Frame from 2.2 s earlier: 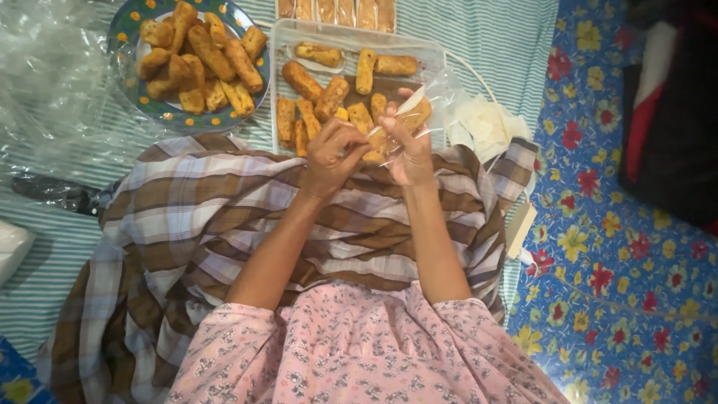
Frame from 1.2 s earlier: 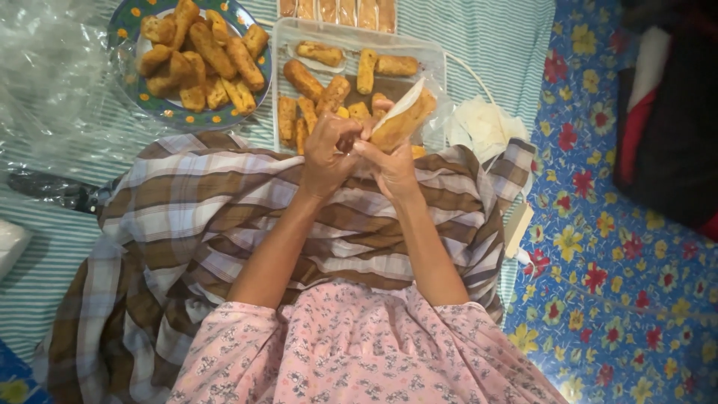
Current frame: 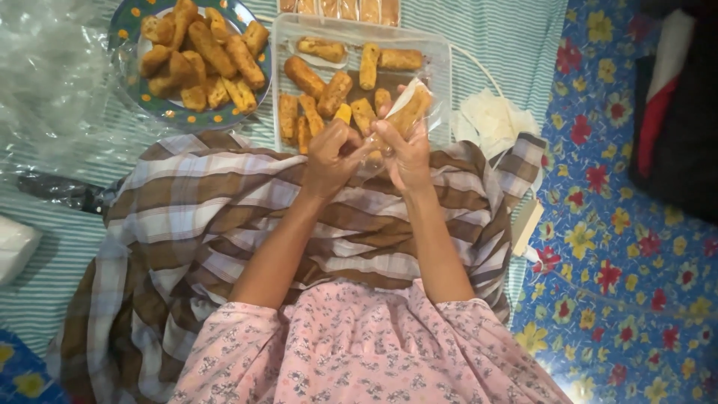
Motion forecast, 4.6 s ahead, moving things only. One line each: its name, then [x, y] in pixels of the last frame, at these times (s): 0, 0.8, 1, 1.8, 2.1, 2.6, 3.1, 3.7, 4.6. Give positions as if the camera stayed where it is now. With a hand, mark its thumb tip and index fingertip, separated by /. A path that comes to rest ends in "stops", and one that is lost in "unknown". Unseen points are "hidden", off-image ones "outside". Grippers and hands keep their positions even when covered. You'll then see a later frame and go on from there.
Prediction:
fried snack roll in clear plastic wrapper: [405, 113] [390, 144] [385, 159] [369, 144] [370, 146] [370, 148] [372, 151] [372, 152] [367, 149]
left hand: [378, 139]/[360, 150] [365, 126]/[359, 106] [378, 142]/[376, 119] [356, 128]/[354, 126] [353, 124]/[350, 129] [343, 124]/[335, 133] [374, 177]/[373, 122] [368, 168]/[364, 134] [369, 159]/[354, 132]
right hand: [379, 125]/[404, 90] [388, 167]/[377, 144] [387, 182]/[372, 153] [386, 144]/[389, 134] [389, 138]/[395, 142] [388, 141]/[399, 148] [392, 144]/[406, 150] [406, 144]/[411, 156] [368, 188]/[355, 135]

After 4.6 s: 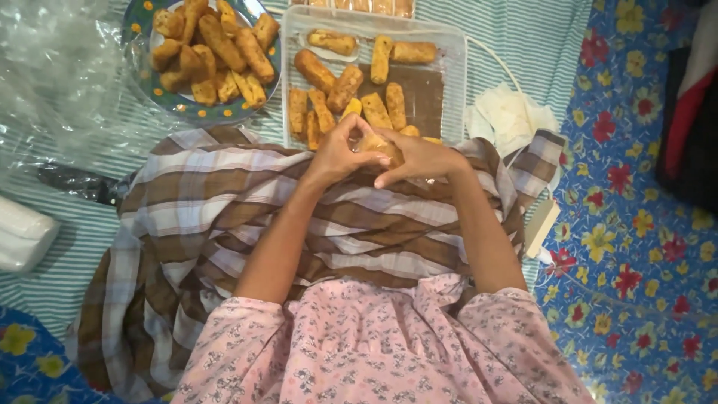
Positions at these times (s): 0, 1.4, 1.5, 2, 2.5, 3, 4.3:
fried snack roll in clear plastic wrapper: [381, 148] [416, 121] [415, 121] [415, 119] [411, 121] [408, 122] [403, 123]
left hand: [383, 158]/[369, 131] [378, 150]/[377, 149] [380, 134]/[375, 130] [393, 140]/[388, 136] [391, 141]/[392, 133] [389, 144]/[382, 134] [384, 145]/[385, 144]
right hand: [381, 188]/[370, 133] [454, 120]/[425, 105] [445, 119]/[423, 105] [422, 128]/[419, 104] [410, 128]/[415, 105] [399, 136]/[412, 110] [376, 143]/[412, 114]

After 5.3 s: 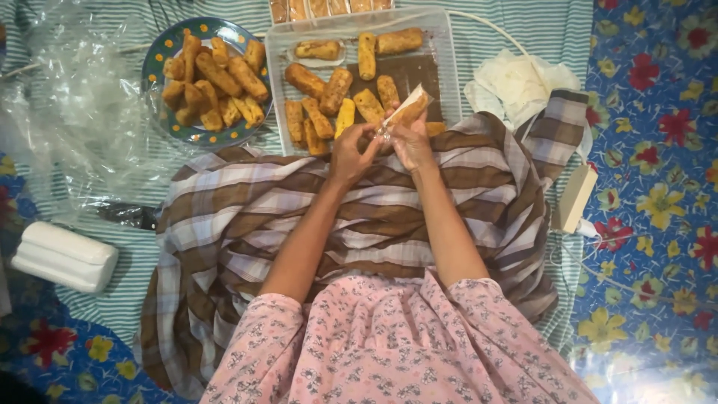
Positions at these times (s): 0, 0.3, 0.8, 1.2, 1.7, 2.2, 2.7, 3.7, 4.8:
fried snack roll in clear plastic wrapper: [407, 111] [408, 111] [409, 107] [411, 107] [408, 108] [405, 110] [403, 114] [394, 119] [391, 104]
left hand: [383, 140]/[377, 128] [378, 141]/[378, 137] [385, 138]/[380, 128] [395, 144]/[387, 130] [388, 135]/[382, 135] [383, 133]/[376, 136] [375, 137]/[378, 131] [382, 130]/[369, 132] [370, 125]/[368, 113]
right hand: [386, 129]/[418, 96] [386, 130]/[418, 98] [387, 128]/[417, 97] [386, 127]/[418, 98] [386, 131]/[418, 96] [386, 135]/[415, 97] [412, 108]/[408, 104] [395, 113]/[385, 100] [375, 127]/[390, 93]

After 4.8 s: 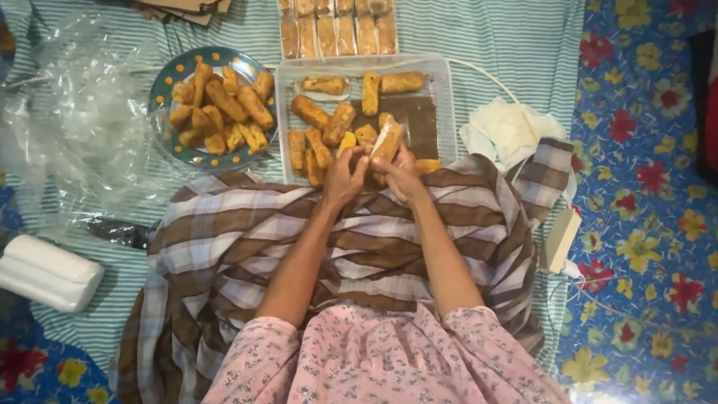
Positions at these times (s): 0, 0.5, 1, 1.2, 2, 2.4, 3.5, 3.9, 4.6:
fried snack roll in clear plastic wrapper: [387, 141] [386, 143] [375, 142] [373, 142] [372, 151] [369, 153] [365, 158] [361, 159] [360, 159]
left hand: [367, 160]/[365, 148] [378, 173]/[369, 150] [374, 161]/[363, 132] [360, 156]/[357, 133] [348, 147]/[354, 128] [354, 152]/[361, 132] [360, 147]/[354, 140] [352, 142]/[346, 142] [351, 139]/[345, 140]
right hand: [370, 161]/[386, 131] [377, 153]/[385, 128] [370, 157]/[374, 135] [369, 160]/[373, 137] [362, 182]/[367, 146] [362, 184]/[366, 148] stops

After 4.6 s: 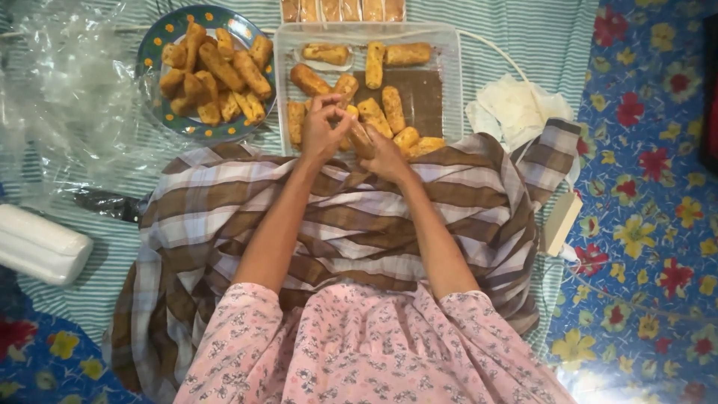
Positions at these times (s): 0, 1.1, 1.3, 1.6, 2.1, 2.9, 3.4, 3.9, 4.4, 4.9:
left hand: [354, 118]/[348, 119] [350, 113]/[355, 108] [354, 119]/[359, 112] [351, 118]/[356, 115] [357, 121]/[360, 116] [343, 124]/[370, 112] [348, 121]/[356, 111] [370, 133]/[359, 114] [370, 135]/[358, 112] [358, 114]/[352, 104]

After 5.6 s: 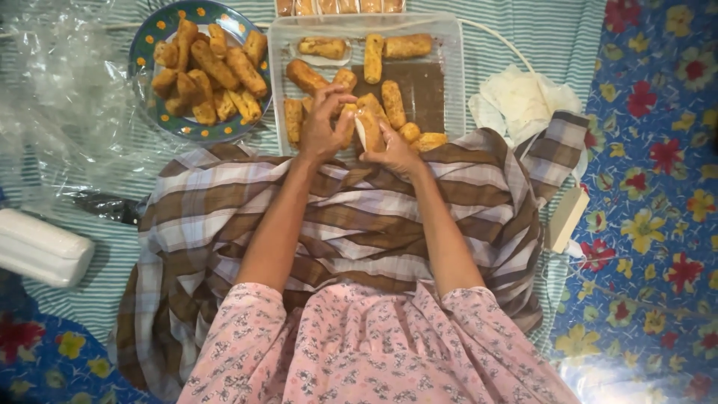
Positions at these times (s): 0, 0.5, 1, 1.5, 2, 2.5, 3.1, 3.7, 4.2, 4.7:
left hand: [351, 113]/[355, 101] [352, 116]/[356, 115] [349, 118]/[353, 113] [347, 112]/[350, 112] [352, 114]/[355, 112] [350, 113]/[352, 108] [344, 114]/[344, 112] [364, 125]/[353, 105] [370, 132]/[358, 101] [360, 116]/[352, 99]

